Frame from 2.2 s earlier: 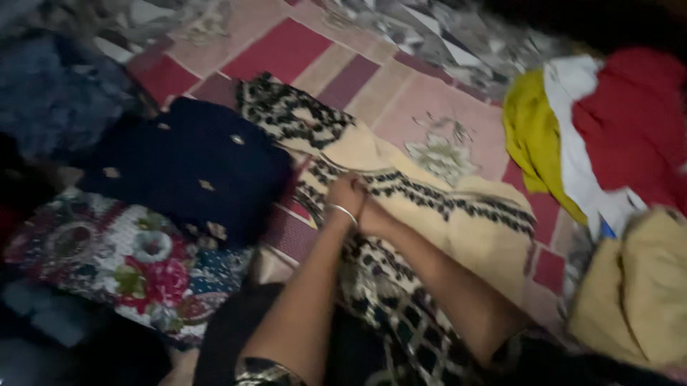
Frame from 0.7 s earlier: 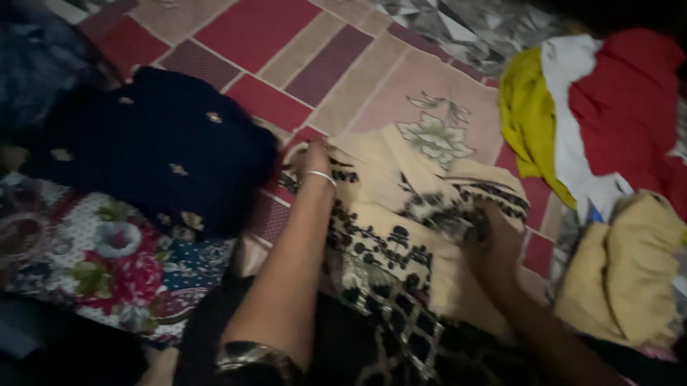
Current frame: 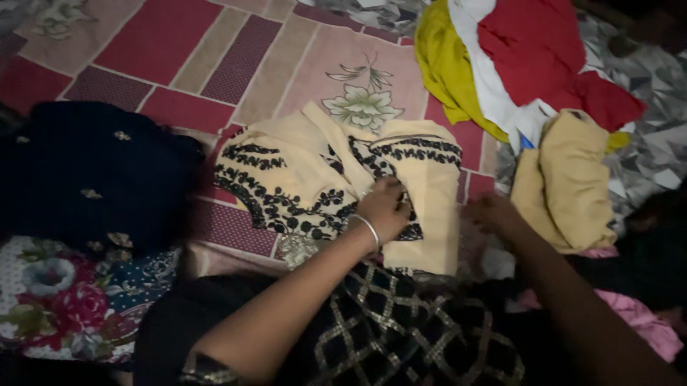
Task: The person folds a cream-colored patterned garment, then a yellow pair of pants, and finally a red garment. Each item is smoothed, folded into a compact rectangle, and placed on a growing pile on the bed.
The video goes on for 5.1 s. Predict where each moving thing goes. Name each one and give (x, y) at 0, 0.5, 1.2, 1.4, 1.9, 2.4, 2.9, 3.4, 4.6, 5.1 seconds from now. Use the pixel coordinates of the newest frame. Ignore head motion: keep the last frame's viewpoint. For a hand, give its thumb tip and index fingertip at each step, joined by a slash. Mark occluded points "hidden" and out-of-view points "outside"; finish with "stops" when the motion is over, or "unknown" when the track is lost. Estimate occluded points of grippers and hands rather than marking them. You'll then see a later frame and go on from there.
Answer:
cream garment with black embroidery: (349, 188) (357, 195) (366, 184) (368, 171) (365, 178) (365, 176) (375, 179) (376, 180) (336, 185) (335, 185)
left hand: (404, 207)/(397, 190) (406, 227)/(396, 202) (379, 179)/(388, 191) (378, 190)/(357, 189) (412, 248)/(424, 203) (418, 268)/(438, 236) (380, 192)/(352, 172) (373, 189)/(357, 178) (303, 149)/(304, 167) (321, 173)/(302, 180)
right hand: (462, 209)/(469, 213) (457, 204)/(454, 205) (409, 174)/(419, 157) (375, 194)/(370, 182) (435, 155)/(432, 139) (434, 136)/(434, 136) (424, 174)/(422, 183) (413, 193)/(420, 205) (358, 200)/(360, 183) (359, 221)/(378, 199)

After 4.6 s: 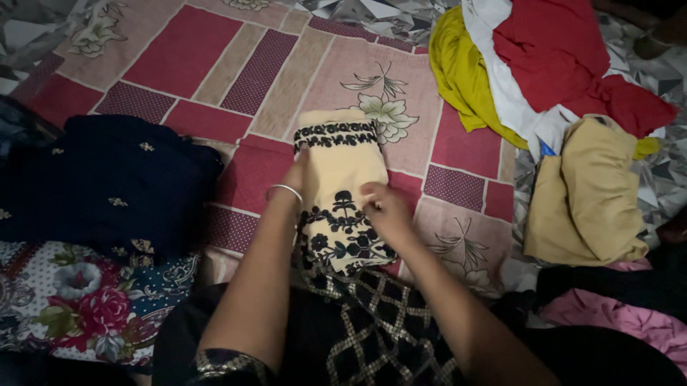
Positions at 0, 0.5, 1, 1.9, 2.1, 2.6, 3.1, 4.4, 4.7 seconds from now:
cream garment with black embroidery: (341, 188) (340, 187) (342, 190) outside outside outside outside hidden hidden
pale yellow pants: (587, 195) (587, 195) (587, 195) (587, 195) (587, 195) (587, 195) (587, 195) (591, 188) (656, 148)
left hand: (309, 152)/(311, 169) (327, 176)/(309, 182) (343, 201)/(347, 205) (35, 245)/(18, 235) (64, 263)/(39, 258) (35, 297)/(15, 295) (78, 288)/(19, 273) (542, 197)/(530, 189) (591, 154)/(594, 117)
right hand: (362, 202)/(364, 185) (363, 222)/(383, 201) (359, 217)/(366, 201) (72, 227)/(59, 155) (104, 254)/(53, 220) (93, 270)/(27, 245) (80, 299)/(33, 273) (548, 203)/(549, 196) (621, 155)/(640, 143)

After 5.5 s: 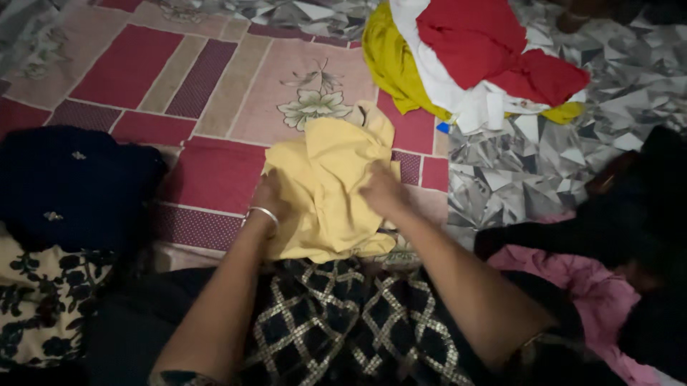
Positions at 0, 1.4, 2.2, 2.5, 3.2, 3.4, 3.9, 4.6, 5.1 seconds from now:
pale yellow pants: (327, 188) (316, 163) (275, 174) (252, 199) (228, 247) (268, 234) (247, 211) (208, 227) (195, 209)
left hand: (289, 205)/(273, 167) (308, 168)/(302, 167) (222, 160)/(179, 138) (180, 168)/(126, 142) (107, 175)/(38, 138) (101, 180)/(40, 144) (173, 193)/(139, 156) (237, 205)/(230, 198) (240, 243)/(231, 224)
right hand: (355, 194)/(366, 172) (324, 203)/(313, 186) (367, 197)/(399, 160) (372, 200)/(381, 189) (399, 174)/(418, 152) (480, 170)/(494, 161) (448, 198)/(454, 181) (425, 215)/(402, 203) (430, 218)/(427, 218)

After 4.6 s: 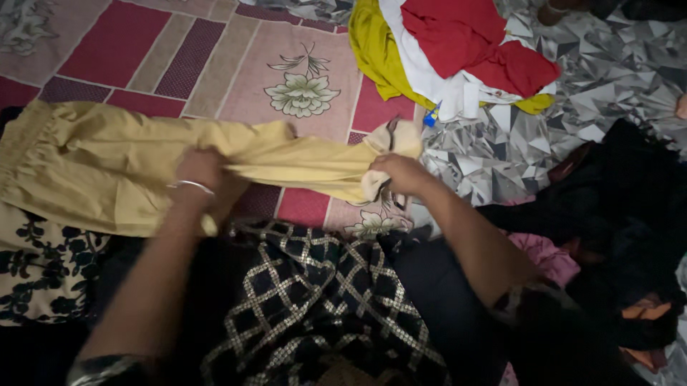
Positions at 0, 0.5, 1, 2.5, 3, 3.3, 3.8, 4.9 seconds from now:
pale yellow pants: (193, 172) (186, 166) (185, 167) (181, 165) stops
left hand: (223, 172)/(217, 165) (225, 208)/(218, 192) (314, 189)/(307, 174) (321, 181)/(331, 178) (329, 182)/(323, 172) (318, 176)/(318, 167) (320, 173)/(314, 166) (314, 190)/(316, 169)
right hand: (395, 184)/(375, 173) (403, 190)/(400, 191) (367, 182)/(352, 170) (337, 177)/(331, 172) (334, 178)/(328, 171) (346, 177)/(341, 168) (345, 169)/(342, 167) (345, 205)/(340, 197)

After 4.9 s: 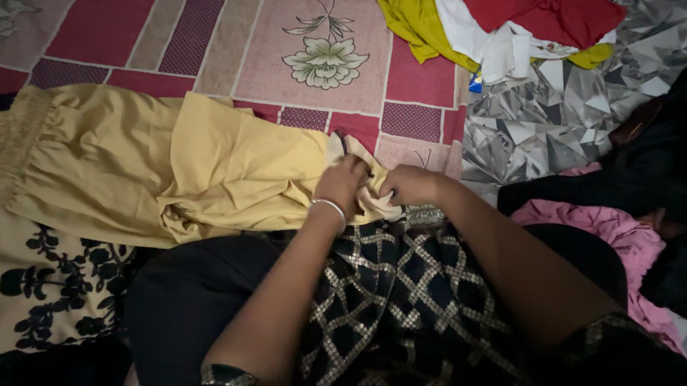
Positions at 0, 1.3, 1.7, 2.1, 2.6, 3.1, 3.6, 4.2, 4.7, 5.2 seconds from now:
left hand: (357, 192)/(358, 168) (364, 159)/(363, 153) (362, 156)/(361, 151) (366, 159)/(364, 148) (363, 154)/(364, 147) (359, 155)/(344, 132) (365, 156)/(355, 134) (362, 151)/(357, 140) (364, 153)/(362, 144) (359, 158)/(357, 136)
right hand: (391, 206)/(383, 197) (376, 163)/(375, 151) (373, 164)/(377, 154) (373, 159)/(373, 149) (374, 158)/(370, 144) (376, 171)/(370, 158) (377, 173)/(370, 160) (377, 165)/(374, 153) (376, 160)/(370, 149) (386, 139)/(385, 120)

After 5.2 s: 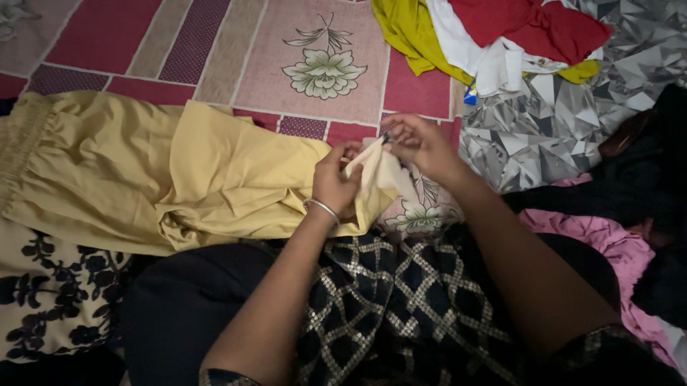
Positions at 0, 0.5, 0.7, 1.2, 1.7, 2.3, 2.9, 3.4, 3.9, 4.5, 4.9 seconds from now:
pale yellow pants: (206, 176) (225, 173) (232, 175) (275, 179) (288, 179) (283, 170) outside (276, 115) (280, 123) (288, 126) (282, 109)
left hand: (361, 166)/(359, 145) (343, 188)/(355, 173) (340, 196)/(350, 181) (350, 214)/(356, 199) (397, 235)/(391, 213) (303, 174)/(305, 162) outside (277, 179)/(278, 172) (271, 204)/(278, 195) (274, 157)/(270, 165) (283, 140)/(293, 143)
right hand: (388, 149)/(387, 129) (473, 106)/(477, 93) (496, 107)/(502, 91) (617, 116)/(633, 98) (613, 114)/(628, 97) (670, 159)/(665, 141) outside (469, 171)/(464, 170) (474, 199)/(465, 198) (467, 205)/(463, 202) (302, 155)/(303, 158)

